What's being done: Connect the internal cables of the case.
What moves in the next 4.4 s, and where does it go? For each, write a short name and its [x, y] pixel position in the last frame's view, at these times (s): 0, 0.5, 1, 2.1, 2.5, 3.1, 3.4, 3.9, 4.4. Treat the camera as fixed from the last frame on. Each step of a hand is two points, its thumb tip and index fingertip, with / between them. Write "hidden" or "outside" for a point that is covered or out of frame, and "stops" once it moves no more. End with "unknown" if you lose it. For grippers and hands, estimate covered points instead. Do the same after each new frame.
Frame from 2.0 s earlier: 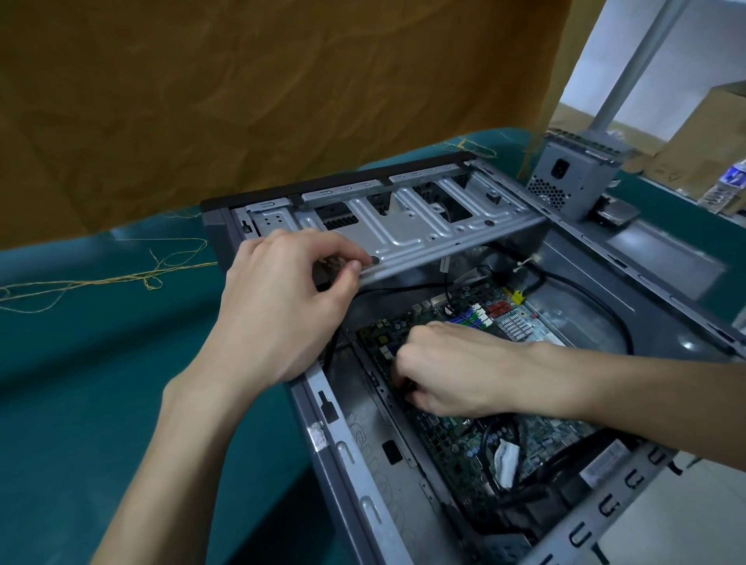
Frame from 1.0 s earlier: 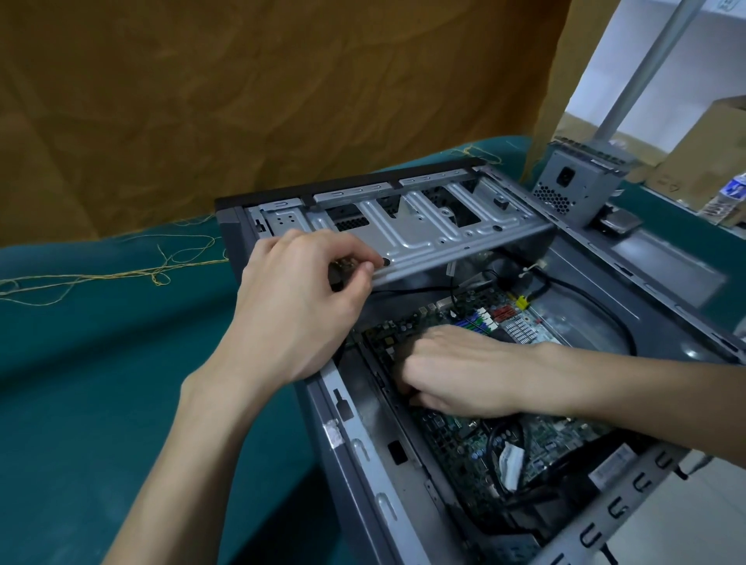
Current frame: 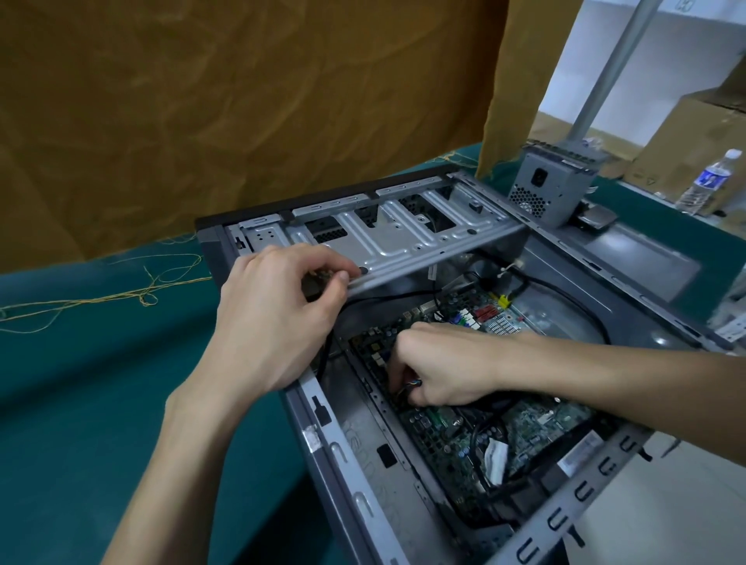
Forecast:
black cable with green connector: hidden hidden hidden hidden hidden [500, 345] [441, 301] [430, 265] [458, 274]
left hand: [344, 263]/[360, 268] [343, 264]/[358, 269] [343, 261]/[359, 267] [344, 268]/[361, 270] [362, 274]/[371, 269] [366, 279]/[371, 272] [465, 262]/[465, 287] [425, 251]/[433, 249] [465, 278]/[458, 274]
right hand: [412, 392]/[402, 384] [414, 383]/[418, 388] [409, 391]/[421, 380] [399, 314]/[421, 330] [491, 321]/[496, 326] [478, 318]/[480, 321] [440, 277]/[444, 266] [424, 257]/[415, 267] [455, 272]/[456, 288]

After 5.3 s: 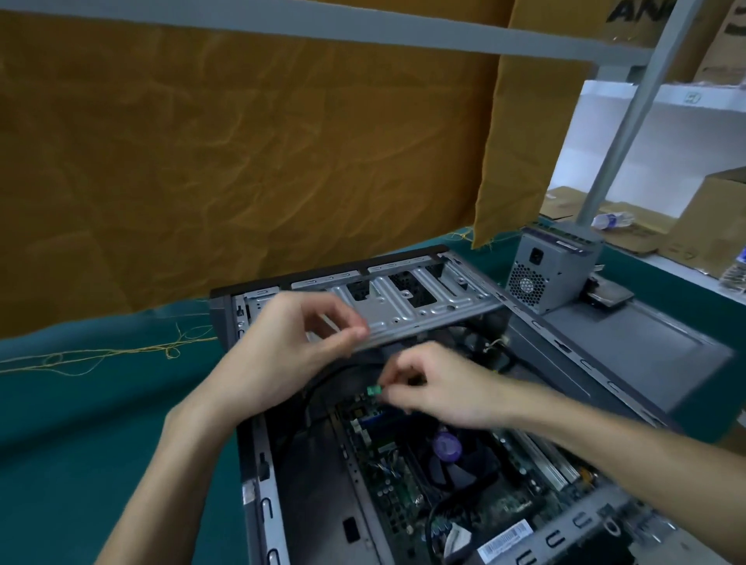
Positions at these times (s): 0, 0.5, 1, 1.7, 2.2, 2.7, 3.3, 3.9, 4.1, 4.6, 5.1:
black cable with green connector: [374, 391] [347, 408] [357, 408] [347, 420] [354, 412] [337, 409] [339, 408] [341, 412] stops
left hand: [366, 331]/[364, 338] [297, 315]/[310, 319] [299, 315]/[310, 320] [296, 319]/[308, 320] stops
right hand: [381, 391]/[378, 398] [353, 405]/[351, 409] [361, 407]/[355, 411] [365, 417]/[373, 419] [351, 418]/[365, 412] [345, 411]/[337, 407] [344, 407]/[341, 407] [346, 411]/[342, 412] [345, 410]/[342, 411] [350, 410]/[350, 412] [360, 408]/[355, 404]

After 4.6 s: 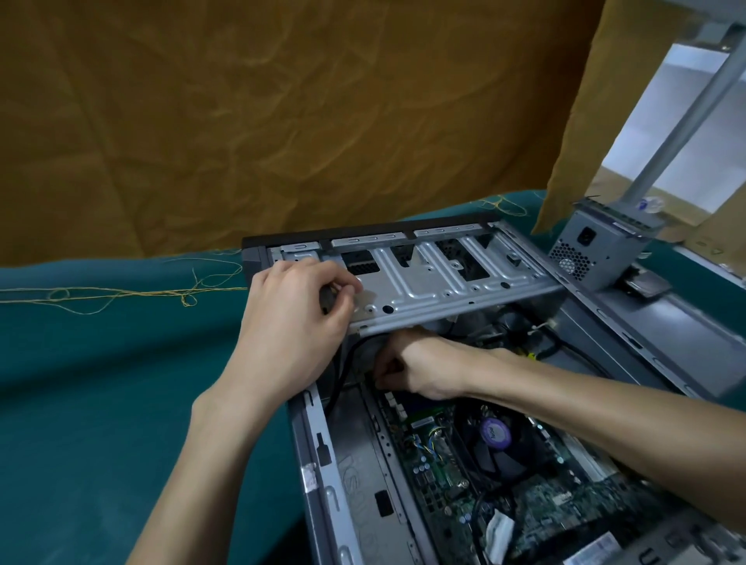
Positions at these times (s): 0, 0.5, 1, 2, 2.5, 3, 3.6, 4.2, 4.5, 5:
blue memory module: [612, 217] [612, 217] [612, 217] [612, 217] [612, 217] [612, 217] [612, 217] [612, 217] [618, 217] [583, 215]
left hand: [346, 282]/[361, 284] [345, 281]/[360, 282] [342, 283]/[359, 284] [344, 281]/[359, 285] [345, 282]/[360, 285] [346, 283]/[361, 285] [347, 282]/[360, 283] [522, 305]/[508, 285] [555, 290]/[519, 269] [554, 262]/[526, 250]
right hand: [383, 380]/[382, 381] [394, 379]/[387, 374] [382, 378]/[381, 377] [409, 429]/[412, 428] [413, 430]/[421, 430] [379, 373]/[386, 364] [399, 371]/[401, 371] [585, 257]/[580, 270] [605, 243]/[614, 213] [595, 230]/[592, 225]

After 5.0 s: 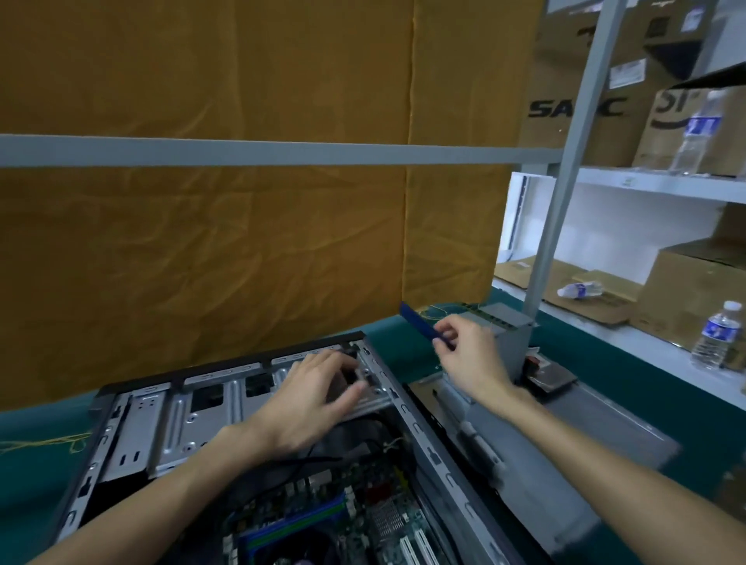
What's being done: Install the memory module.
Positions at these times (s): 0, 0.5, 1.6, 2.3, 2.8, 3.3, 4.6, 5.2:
blue memory module: [427, 327] [324, 349] [308, 339] [306, 438] [264, 506] [265, 517] stops
left hand: [366, 381]/[361, 368] [314, 312]/[330, 319] [283, 337]/[285, 341] [211, 407]/[214, 403] outside/[224, 545] outside/[217, 539] [207, 562]/[230, 558] [246, 511]/[222, 550]
right hand: [439, 340]/[434, 335] [332, 350]/[334, 360] [325, 332]/[319, 345] [299, 443]/[290, 439] [282, 493]/[269, 493] [283, 502]/[267, 503] [278, 513]/[289, 515] [287, 497]/[291, 507]

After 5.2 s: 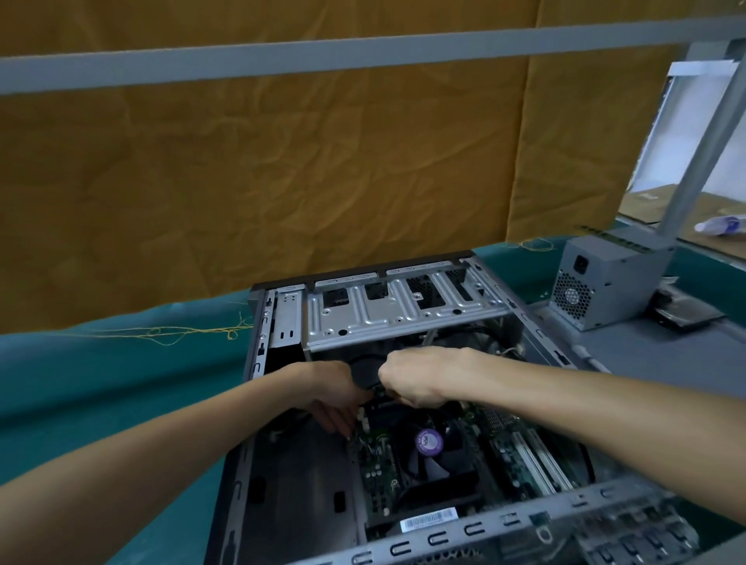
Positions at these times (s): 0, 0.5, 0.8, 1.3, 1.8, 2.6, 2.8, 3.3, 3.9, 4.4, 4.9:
blue memory module: [393, 398] [392, 401] [392, 399] [411, 395] stops
left hand: [374, 390]/[358, 415] [380, 398]/[355, 419] [380, 395]/[353, 411] [395, 389]/[351, 423] [388, 390]/[360, 391] [387, 391]/[359, 397] [385, 392]/[358, 399] [386, 392]/[357, 398] [388, 390]/[358, 393] [387, 396]/[361, 395] [386, 397]/[352, 403]
right hand: [408, 384]/[414, 391] [411, 378]/[412, 388] [410, 380]/[415, 389] [426, 381]/[462, 385] [442, 386]/[443, 386] [439, 382]/[439, 381] [439, 381]/[436, 379] [445, 377]/[436, 379] stops

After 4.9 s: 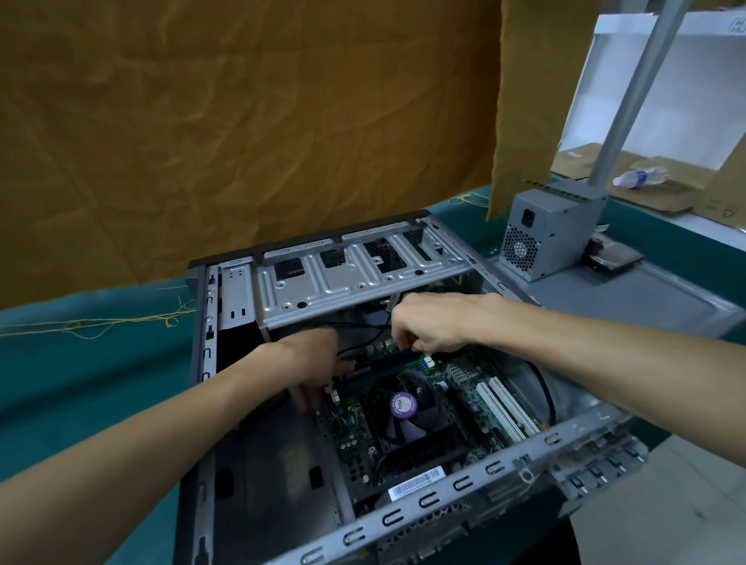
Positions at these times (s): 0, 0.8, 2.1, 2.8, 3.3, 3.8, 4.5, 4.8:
blue memory module: [379, 365] [377, 362] [366, 372] [368, 376] [373, 367] stops
left hand: [353, 366]/[318, 377] [356, 364]/[319, 394] [312, 381]/[315, 384] [352, 365]/[325, 384] unknown
right hand: [414, 341]/[403, 345] [401, 340]/[432, 336] [366, 362]/[368, 360] [366, 372]/[378, 361] [402, 351]/[401, 345] [406, 357]/[410, 348] [550, 185]/[562, 193] [568, 198]/[563, 197]

